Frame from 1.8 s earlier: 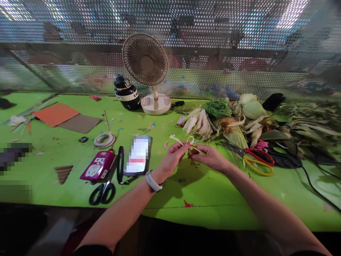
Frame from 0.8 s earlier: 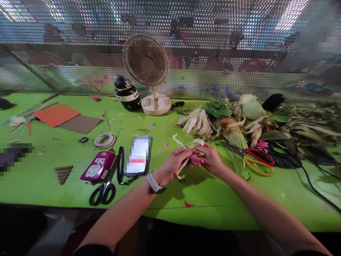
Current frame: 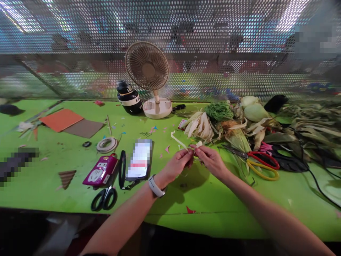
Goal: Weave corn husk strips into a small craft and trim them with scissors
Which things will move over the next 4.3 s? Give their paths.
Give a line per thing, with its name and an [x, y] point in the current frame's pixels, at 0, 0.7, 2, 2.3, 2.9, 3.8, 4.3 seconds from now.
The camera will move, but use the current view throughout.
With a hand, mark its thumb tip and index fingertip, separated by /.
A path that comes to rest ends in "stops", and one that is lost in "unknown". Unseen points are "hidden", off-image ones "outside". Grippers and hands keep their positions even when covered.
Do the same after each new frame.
left hand: [196, 151]/[195, 160] [203, 160]/[198, 170] [192, 149]/[193, 148] [191, 150]/[190, 149] [192, 148]/[193, 150] [200, 157]/[200, 160] [190, 147]/[190, 148]
right hand: [196, 151]/[191, 156] [194, 155]/[191, 152] [186, 162]/[189, 170] [187, 163]/[193, 169] [202, 150]/[200, 152] [199, 149]/[199, 153] [199, 150]/[197, 152]

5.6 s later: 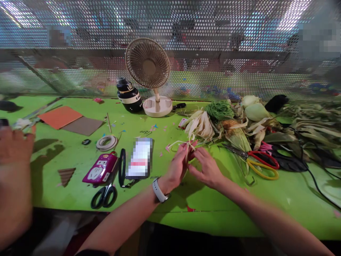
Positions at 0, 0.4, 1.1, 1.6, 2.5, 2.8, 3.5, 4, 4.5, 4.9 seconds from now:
left hand: [189, 147]/[193, 142] [191, 149]/[192, 145] [188, 147]/[185, 145] [192, 149]/[190, 148] [184, 147]/[189, 151] [192, 153]/[193, 152] [194, 150]/[192, 155] stops
right hand: [190, 165]/[189, 162] [192, 162]/[190, 162] [192, 156]/[191, 158] [191, 158]/[190, 160] [195, 154]/[194, 156] [197, 153]/[196, 155] [197, 153]/[194, 154] [195, 155]/[189, 150] [199, 153]/[191, 151] [196, 153]/[192, 153]

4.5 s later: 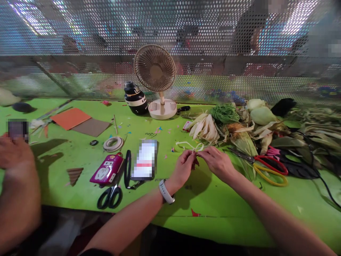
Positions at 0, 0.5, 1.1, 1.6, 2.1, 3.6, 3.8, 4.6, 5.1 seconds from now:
left hand: [198, 152]/[196, 158] [196, 152]/[195, 158] [198, 152]/[196, 161] [197, 151]/[196, 160] [196, 151]/[196, 159] [194, 149]/[196, 153] [194, 150]/[196, 152] [197, 151]/[197, 157] [191, 150]/[196, 162]
right hand: [204, 156]/[196, 154] [202, 156]/[197, 155] [201, 156]/[197, 155] [202, 157]/[195, 154] [203, 156]/[196, 153] [201, 163]/[195, 161] [200, 165]/[195, 163] [201, 158]/[198, 151] [202, 156]/[198, 153]

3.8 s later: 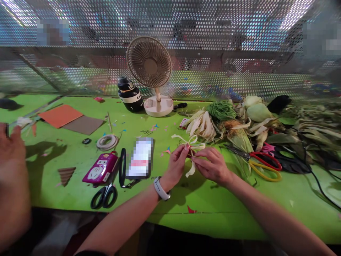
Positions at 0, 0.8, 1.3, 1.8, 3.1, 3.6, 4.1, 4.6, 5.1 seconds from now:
left hand: [190, 148]/[193, 149] [193, 149]/[194, 155] [187, 148]/[193, 159] [193, 149]/[193, 159] [191, 149]/[191, 152] [196, 152]/[196, 157] [198, 157]/[201, 162] [198, 155]/[196, 163] [200, 154]/[200, 158]
right hand: [196, 163]/[191, 161] [197, 156]/[195, 149] [199, 154]/[195, 151] [198, 155]/[193, 152] [196, 161]/[189, 156] [199, 156]/[194, 153] [202, 153]/[199, 153] [198, 150]/[197, 153] [200, 149]/[199, 151]

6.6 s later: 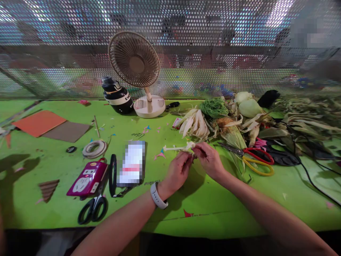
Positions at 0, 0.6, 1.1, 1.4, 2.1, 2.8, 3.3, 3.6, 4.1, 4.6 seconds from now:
left hand: [193, 160]/[195, 162] [190, 154]/[191, 156] [193, 154]/[189, 156] [190, 152]/[187, 154] [192, 154]/[191, 157] [193, 156]/[189, 157] [193, 153]/[188, 156] [197, 158]/[192, 158] [196, 158]/[192, 156] [194, 156]/[193, 156]
right hand: [194, 149]/[193, 153] [193, 150]/[192, 153] [195, 148]/[194, 151] [193, 150]/[192, 152] [189, 152]/[189, 153] [192, 149]/[190, 143] [193, 151]/[192, 153] [194, 148]/[196, 152] stops

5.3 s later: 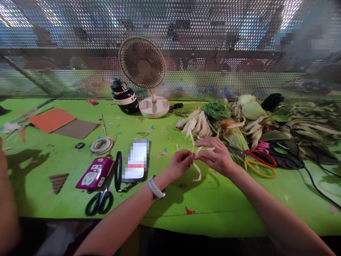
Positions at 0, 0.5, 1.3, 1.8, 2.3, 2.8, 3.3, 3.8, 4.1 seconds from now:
pale woven corn husk strips: [194, 152] [198, 159] [197, 156] [197, 153] [198, 153] [196, 151] [193, 155] [194, 159] [196, 159]
left hand: [198, 156]/[195, 161] [201, 163]/[200, 166] [202, 161]/[201, 167] [196, 155]/[198, 160] [197, 156]/[199, 161] [198, 155]/[192, 156] [196, 160]/[196, 150] [198, 165]/[200, 155] [199, 164]/[199, 155]
right hand: [196, 158]/[197, 157] [196, 155]/[198, 155] [198, 150]/[197, 144] [209, 134]/[208, 145] [207, 139]/[207, 140] [204, 146]/[201, 146] [199, 157]/[199, 161] [198, 160]/[199, 162] [199, 161]/[203, 165]

